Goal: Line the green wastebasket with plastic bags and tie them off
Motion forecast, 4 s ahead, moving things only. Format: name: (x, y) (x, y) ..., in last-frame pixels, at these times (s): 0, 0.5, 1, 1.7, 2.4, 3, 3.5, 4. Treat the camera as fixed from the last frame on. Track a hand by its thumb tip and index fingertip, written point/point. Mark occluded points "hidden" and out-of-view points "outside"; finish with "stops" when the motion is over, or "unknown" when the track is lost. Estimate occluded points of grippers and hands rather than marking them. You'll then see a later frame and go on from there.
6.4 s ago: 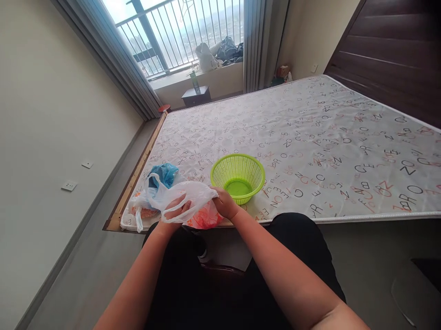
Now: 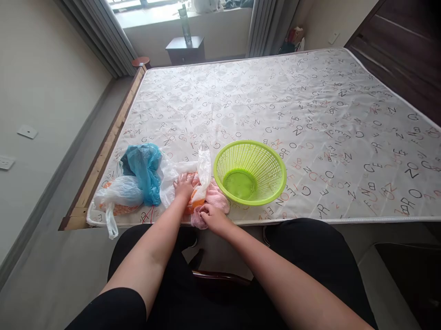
white plastic bag with orange print and knotted handles: (119, 194) (119, 194) (145, 219) (194, 268) (207, 257) (206, 258) (207, 258) (213, 268)
left hand: (198, 181)/(193, 174) (159, 189)/(160, 182) unknown
right hand: (202, 214)/(198, 215) (204, 232)/(202, 236) (222, 256)/(218, 255) (204, 269)/(201, 262) (234, 260)/(237, 259) (214, 265)/(214, 261) (216, 266)/(221, 263) (213, 280)/(225, 281)

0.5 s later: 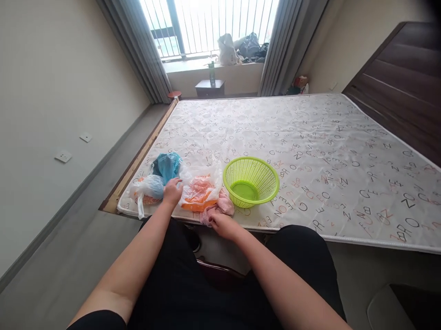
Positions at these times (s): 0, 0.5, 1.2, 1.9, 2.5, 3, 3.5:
white plastic bag with orange print and knotted handles: (148, 189) (165, 208) (200, 248) (211, 243) (210, 245) (210, 245) (214, 255)
right hand: (211, 223)/(209, 226) (224, 242)/(220, 242) (209, 244)/(207, 241) (232, 242)/(235, 242) (217, 247)/(216, 245) (218, 247)/(222, 248) (214, 258)/(223, 262)

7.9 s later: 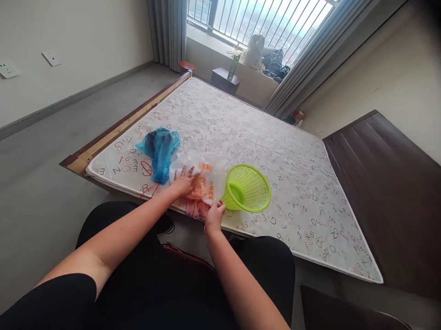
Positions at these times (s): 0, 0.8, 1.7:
white plastic bag with orange print and knotted handles: (201, 180) (198, 169) (197, 172)
right hand: (214, 198)/(216, 192) (204, 181)/(210, 178) (204, 208)/(199, 209)

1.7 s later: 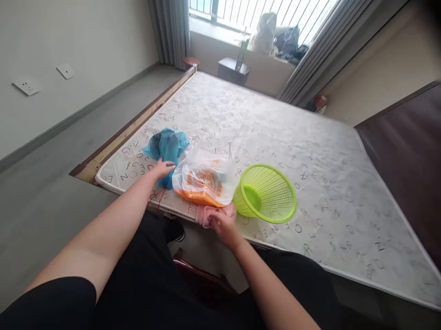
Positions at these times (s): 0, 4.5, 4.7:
blue plastic bag with red drawstring: (166, 151) (208, 252) (210, 253)
left hand: (173, 167)/(171, 165) (229, 280)/(221, 269) (219, 263)/(219, 256)
right hand: (215, 218)/(210, 218) (228, 298)/(228, 273) (229, 273)/(235, 269)

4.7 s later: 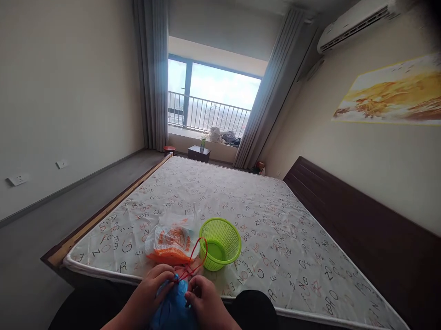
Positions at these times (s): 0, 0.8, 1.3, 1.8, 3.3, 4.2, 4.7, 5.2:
blue plastic bag with red drawstring: (175, 303) (175, 309) (171, 308) (170, 290) (175, 286) (168, 287) (165, 278) (158, 292)
left hand: (175, 284)/(177, 285) (175, 287)/(169, 296) (176, 272)/(170, 280) (166, 265)/(164, 270) (149, 250)/(146, 260) (131, 240)/(134, 226) (121, 241)/(123, 235) (127, 283)/(126, 290)
right hand: (183, 295)/(188, 295) (191, 278)/(185, 283) (177, 282)/(178, 279) (202, 251)/(201, 253) (207, 266)/(206, 272) (219, 254)/(213, 251) (213, 261)/(214, 237) (186, 273)/(186, 253)

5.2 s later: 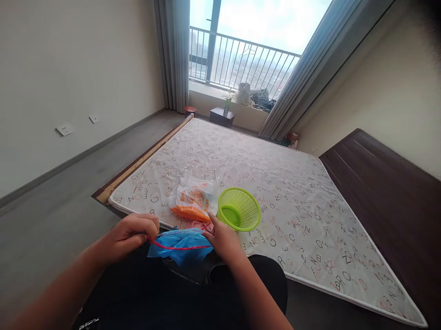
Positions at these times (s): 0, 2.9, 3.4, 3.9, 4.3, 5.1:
blue plastic bag with red drawstring: (181, 247) (189, 245) (209, 271) (222, 266) (228, 216) (189, 187)
black plastic bag bundle: hidden hidden (195, 174) (195, 189) (185, 189) hidden
right hand: (205, 233)/(206, 216) (247, 236)/(244, 236) (244, 272)/(238, 270) (235, 274)/(224, 266) (243, 179)/(240, 185) (181, 220)/(180, 217)

